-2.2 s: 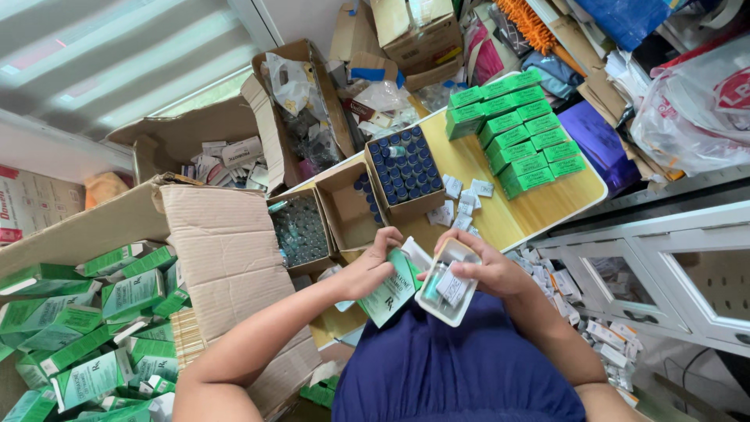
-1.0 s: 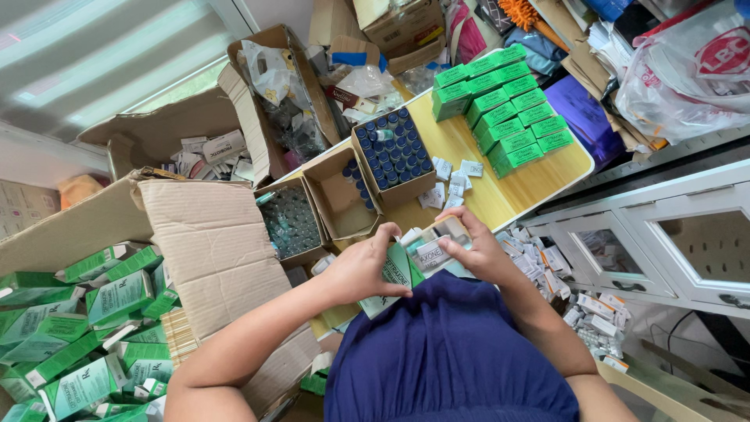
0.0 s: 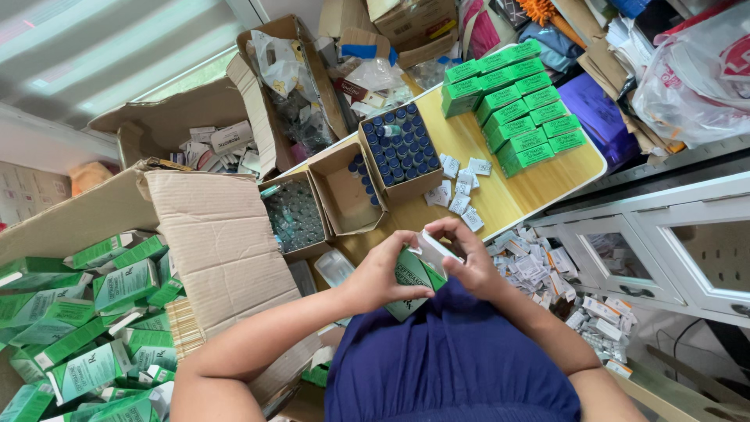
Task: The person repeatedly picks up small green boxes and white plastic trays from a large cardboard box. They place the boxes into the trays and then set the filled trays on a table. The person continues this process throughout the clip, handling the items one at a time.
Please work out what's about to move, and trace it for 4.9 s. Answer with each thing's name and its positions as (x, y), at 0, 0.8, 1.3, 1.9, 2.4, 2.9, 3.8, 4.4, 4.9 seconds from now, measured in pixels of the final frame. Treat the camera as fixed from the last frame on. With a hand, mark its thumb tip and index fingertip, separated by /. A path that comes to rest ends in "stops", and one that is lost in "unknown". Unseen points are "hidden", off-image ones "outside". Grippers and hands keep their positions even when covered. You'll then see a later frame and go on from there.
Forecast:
green medicine box: (414, 279) (422, 253) (476, 117) (454, 116) (447, 121) stops
stack of white plastic trays: (334, 268) (334, 268) (334, 268) (334, 268) (325, 273) (315, 298) (318, 301) (316, 294) (308, 314)
left hand: (429, 296)/(416, 242) (438, 272)/(409, 209) (439, 264)/(412, 208) (392, 272)/(359, 251) (353, 277)/(305, 280) (327, 296)/(285, 289) (332, 299)/(303, 278) (330, 285)/(299, 275) (317, 300)/(286, 297)
right hand: (439, 255)/(434, 230) (436, 263)/(426, 237) (487, 128)/(479, 107) (467, 124)/(460, 103) (359, 270)/(343, 269) (327, 290)/(326, 289) (327, 289)/(333, 294) (326, 277)/(328, 276) (393, 157)/(393, 169)

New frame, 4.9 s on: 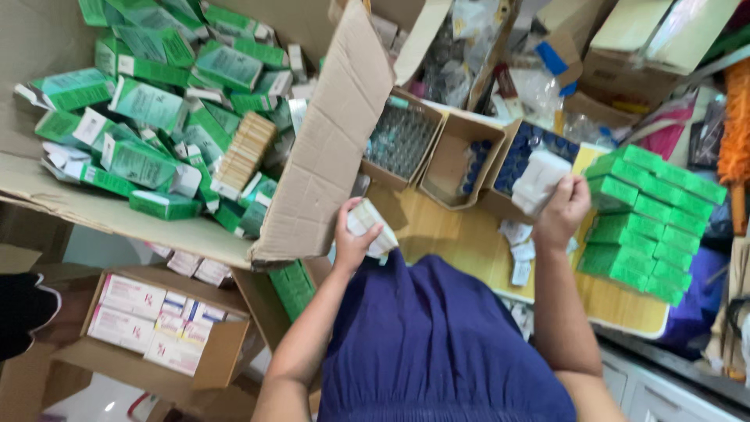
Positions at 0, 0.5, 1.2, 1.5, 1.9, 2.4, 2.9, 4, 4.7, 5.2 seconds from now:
stack of white plastic trays: (371, 229) (416, 206) stops
white plastic tray: (539, 182) (526, 217) (417, 230) (386, 240) (356, 257) (383, 214) (437, 224) (381, 230) (473, 237) (477, 235)
glass ampoule with teal label: hidden hidden hidden hidden hidden (406, 181) (443, 238) (390, 236) (476, 254) (485, 241)
glass vial with blue cap: hidden hidden hidden hidden hidden hidden hidden (431, 176) (472, 246) (467, 237)
left hand: (382, 224)/(360, 199) (392, 222)/(380, 206) (398, 213)/(430, 216) (354, 228)/(392, 222) (325, 251)/(359, 237) (362, 210)/(373, 192) (435, 223)/(436, 200) (362, 226)/(371, 211) (448, 213)/(478, 214) (476, 250)/(473, 212)
right hand: (565, 177)/(552, 185) (538, 219)/(531, 223) (493, 230)/(494, 217) (431, 160)/(428, 151) (390, 122)/(391, 115) (424, 160)/(419, 151) (457, 219)/(467, 191) (448, 177)/(440, 163) (481, 248)/(479, 231) (550, 263)/(554, 251)

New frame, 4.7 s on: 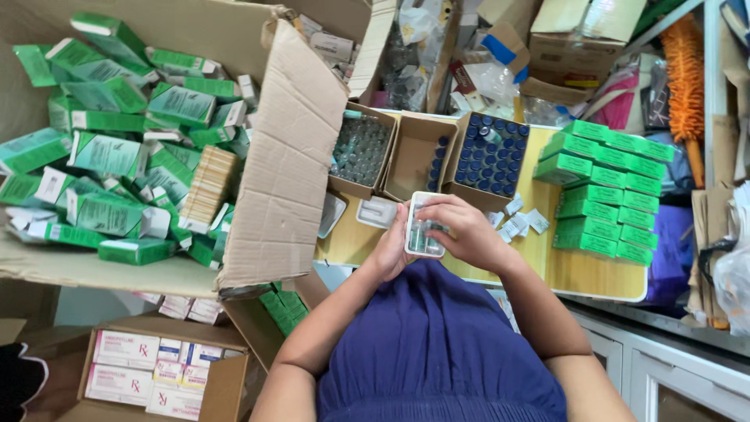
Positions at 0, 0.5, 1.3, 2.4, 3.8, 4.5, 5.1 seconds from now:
white plastic tray: (428, 224) (432, 221) (415, 220) (383, 252) (416, 223) (435, 259) (492, 290)
glass ampoule with teal label: (434, 240) (441, 226) (422, 224) hidden (421, 218) (445, 273) (508, 298)
glass vial with blue cap: (420, 232) (423, 225) (408, 225) hidden hidden (424, 274) (485, 304)
folded white leaflet: hidden hidden (461, 235) (379, 253) (414, 223) (428, 260) (485, 291)
green medicine box: (108, 155) (108, 155) (108, 155) (108, 155) (104, 143) (378, 199) (444, 232)
left hand: (398, 204)/(430, 201) (433, 236)/(426, 200) (417, 231)/(410, 202) (385, 270)/(364, 223) (147, 136)/(73, 122) (365, 231)/(371, 171) (428, 255)/(439, 233)
right hand: (428, 232)/(422, 215) (515, 239)/(518, 226) (475, 240)/(483, 237) (380, 253)/(379, 238) (422, 218)/(429, 207) (431, 252)/(410, 213) (488, 282)/(459, 259)

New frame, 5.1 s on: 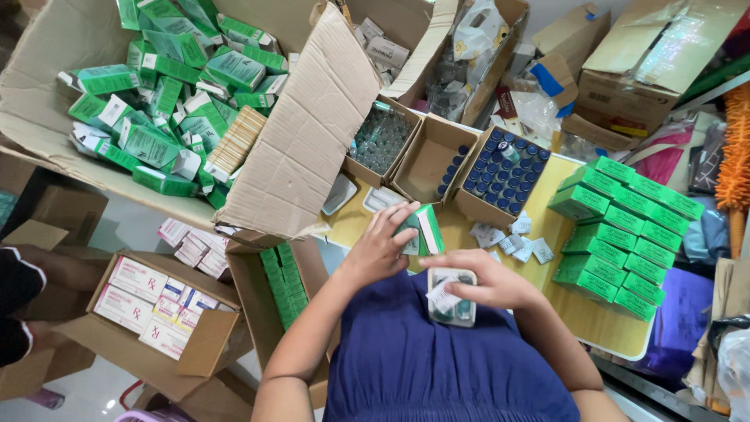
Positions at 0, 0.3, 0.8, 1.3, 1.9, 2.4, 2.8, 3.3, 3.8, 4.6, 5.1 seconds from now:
white plastic tray: (451, 297) (464, 286) (457, 286) (456, 288) (462, 233) (449, 239) hidden hidden hidden hidden hidden
glass ampoule with teal label: (464, 307) (475, 299) (467, 298) (466, 302) (455, 248) hidden hidden hidden hidden hidden hidden
glass vial with blue cap: (441, 308) (454, 299) (447, 299) (446, 302) (445, 234) hidden hidden hidden hidden hidden hidden
folded white leaflet: (444, 295) (457, 282) (450, 283) (450, 285) (464, 229) (438, 246) hidden hidden hidden hidden hidden
green medicine box: (420, 231) (415, 234) (415, 230) (414, 236) (415, 253) (415, 262) (417, 253) (431, 255) (445, 264) (578, 312) (614, 323)
left hand: (404, 253)/(412, 229) (403, 255)/(402, 237) (403, 258)/(413, 220) (422, 274)/(409, 205) (433, 266)/(421, 213) (437, 270)/(415, 223) (439, 264)/(410, 217) (441, 279)/(423, 221) (451, 289)/(439, 227) (519, 331)/(536, 270) (532, 339)/(549, 276)
right hand: (450, 288)/(426, 259) (461, 277)/(439, 231) (452, 277)/(437, 254) (453, 278)/(431, 255) (475, 228)/(474, 210) (442, 244)/(459, 215) (438, 255)/(430, 235) (468, 240)/(480, 219) (463, 258)/(460, 249) (539, 319)/(539, 306) (555, 321)/(566, 305)

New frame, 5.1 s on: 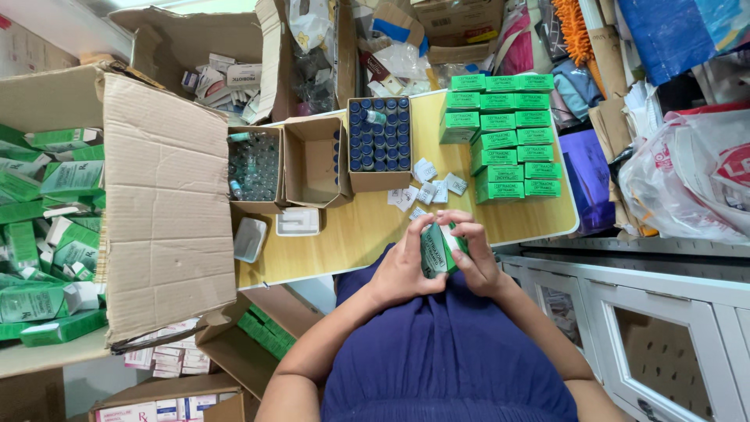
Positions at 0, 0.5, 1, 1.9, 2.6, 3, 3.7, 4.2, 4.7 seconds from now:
green medicine box: (441, 249) (442, 245) (446, 245) (432, 237) (458, 147) (453, 147) (458, 130) stops
glass ampoule with teal label: (239, 137) (239, 137) (239, 137) (239, 137) (239, 137) (239, 137) (239, 137) (239, 137) (223, 128)
left hand: (445, 276)/(429, 214) (444, 273)/(425, 214) (446, 274)/(426, 215) (434, 265)/(409, 211) outside outside outside (84, 410)/(74, 406) (80, 250)/(54, 233)
right hand: (452, 252)/(452, 234) (452, 246)/(449, 232) (455, 245)/(453, 236) (442, 253)/(435, 236) (462, 159)/(458, 146) (447, 160)/(450, 141) (279, 206)/(272, 197) (240, 128)/(230, 123) (227, 135)/(228, 128)

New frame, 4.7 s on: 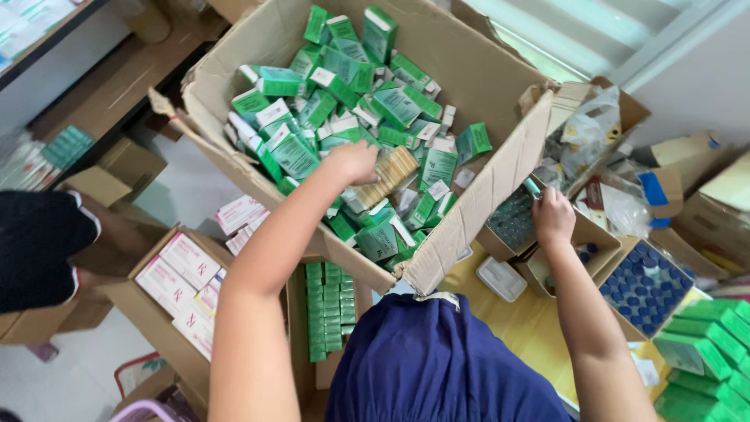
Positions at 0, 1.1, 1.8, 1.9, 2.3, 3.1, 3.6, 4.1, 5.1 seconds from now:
glass ampoule with teal label: (533, 188) (529, 306) (531, 313) stops
stack of white plastic trays: (464, 252) (464, 252) (464, 252) (464, 252) (467, 250) (478, 330) (514, 338) (526, 334) (536, 339)
left hand: (379, 184)/(370, 155) (387, 192)/(404, 146) (412, 146)/(414, 110) (420, 129)/(421, 99) (472, 256)/(483, 228) (513, 369)/(475, 313) (556, 371)/(527, 324) (562, 365)/(544, 329) (550, 361)/(570, 353)
right hand: (537, 198)/(545, 195) (531, 308)/(537, 304) (529, 313)/(547, 304) (518, 300)/(525, 290) (457, 273)/(455, 266) (498, 342)/(497, 339) (546, 354)/(546, 351) (562, 350)/(560, 349) (565, 343)/(562, 350)

